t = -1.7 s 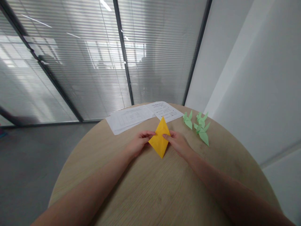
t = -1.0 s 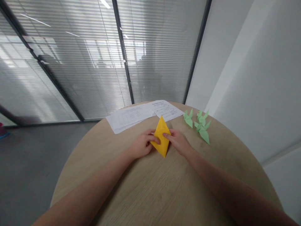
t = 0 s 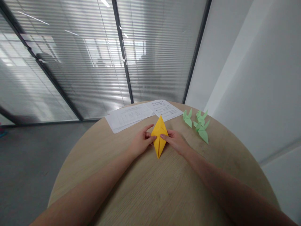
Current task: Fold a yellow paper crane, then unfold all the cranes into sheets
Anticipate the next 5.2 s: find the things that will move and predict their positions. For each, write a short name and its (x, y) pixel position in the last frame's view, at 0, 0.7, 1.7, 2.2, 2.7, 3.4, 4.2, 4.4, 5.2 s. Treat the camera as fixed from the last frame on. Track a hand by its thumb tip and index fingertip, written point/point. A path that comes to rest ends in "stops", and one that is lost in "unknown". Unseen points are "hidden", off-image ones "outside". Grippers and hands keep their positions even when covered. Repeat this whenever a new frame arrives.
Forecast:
yellow origami paper: (160, 136) (163, 133) (166, 130) (164, 134) (163, 133) (165, 147) (165, 150) (165, 150) (163, 146)
left hand: (157, 138)/(154, 126) (162, 141)/(159, 146) (163, 142)/(161, 142) (163, 148)/(158, 153) (162, 151)/(159, 153) (154, 136)/(154, 130) (161, 149)/(161, 141) (164, 150)/(161, 142) (162, 147)/(161, 143)
right hand: (160, 136)/(157, 135) (162, 133)/(161, 134) (165, 130)/(164, 130) (163, 133)/(163, 136) (163, 134)/(163, 136) (163, 146)/(163, 146) (164, 149)/(163, 142) (165, 149)/(167, 133) (167, 149)/(166, 143)

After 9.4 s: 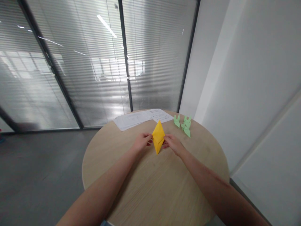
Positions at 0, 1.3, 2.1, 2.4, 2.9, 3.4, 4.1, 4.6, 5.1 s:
left hand: (153, 136)/(154, 138) (154, 133)/(153, 138) (155, 137)/(155, 137) (156, 138)/(156, 132) (156, 140)/(156, 131) (154, 139)/(153, 132) (153, 139)/(154, 128) (154, 135)/(156, 133) (156, 134)/(159, 133)
right hand: (162, 137)/(158, 139) (160, 137)/(158, 137) (162, 135)/(158, 137) (161, 136)/(159, 134) (159, 138)/(160, 133) (161, 141)/(159, 132) (164, 136)/(162, 131) (161, 135)/(162, 135) (160, 135)/(160, 134)

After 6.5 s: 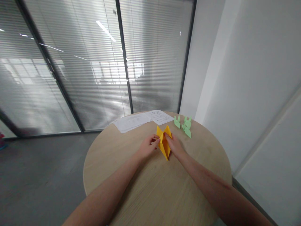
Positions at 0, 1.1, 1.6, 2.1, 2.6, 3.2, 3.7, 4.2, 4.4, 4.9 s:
yellow origami paper: (164, 142) (162, 147) (161, 144) (158, 144) (159, 144) (161, 143) (158, 143) (158, 144) (159, 145) (156, 147)
left hand: (161, 140)/(161, 140) (160, 144)/(158, 135) (160, 143)/(161, 136) unknown
right hand: (164, 133)/(163, 135) (161, 138)/(159, 139) (162, 138)/(162, 137) (158, 141)/(158, 137) (157, 144)/(158, 139) (159, 142)/(159, 137) (163, 135)/(157, 134) (160, 138)/(161, 131) (159, 139)/(160, 133) (156, 142)/(154, 144)

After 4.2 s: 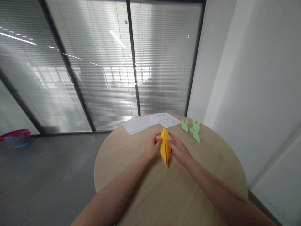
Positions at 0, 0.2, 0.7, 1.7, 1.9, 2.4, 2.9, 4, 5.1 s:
yellow origami paper: (165, 146) (166, 148) (163, 150) (163, 150) (162, 151) (163, 153) (160, 148) (158, 138) (161, 147)
left hand: (163, 139)/(162, 134) (164, 139)/(162, 135) (164, 139)/(164, 144) unknown
right hand: (167, 141)/(168, 134) (167, 142)/(167, 136) (163, 144)/(161, 146) (161, 148)/(160, 150) (161, 150)/(160, 151) (161, 153)/(161, 153) (161, 154)/(162, 156) (161, 148)/(165, 152) (164, 147)/(166, 144)

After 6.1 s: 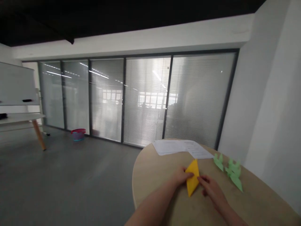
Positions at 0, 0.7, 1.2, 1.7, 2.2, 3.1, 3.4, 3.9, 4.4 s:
yellow origami paper: (192, 177) (191, 173) (193, 173) (195, 173) (197, 175) stops
right hand: (198, 177)/(197, 179) (198, 175)/(198, 174) (199, 175)/(198, 174) (199, 175)/(198, 172) (199, 175)/(201, 168) (201, 173)/(199, 176) (203, 173)/(201, 175) (200, 173)/(199, 175) (199, 174)/(198, 176)

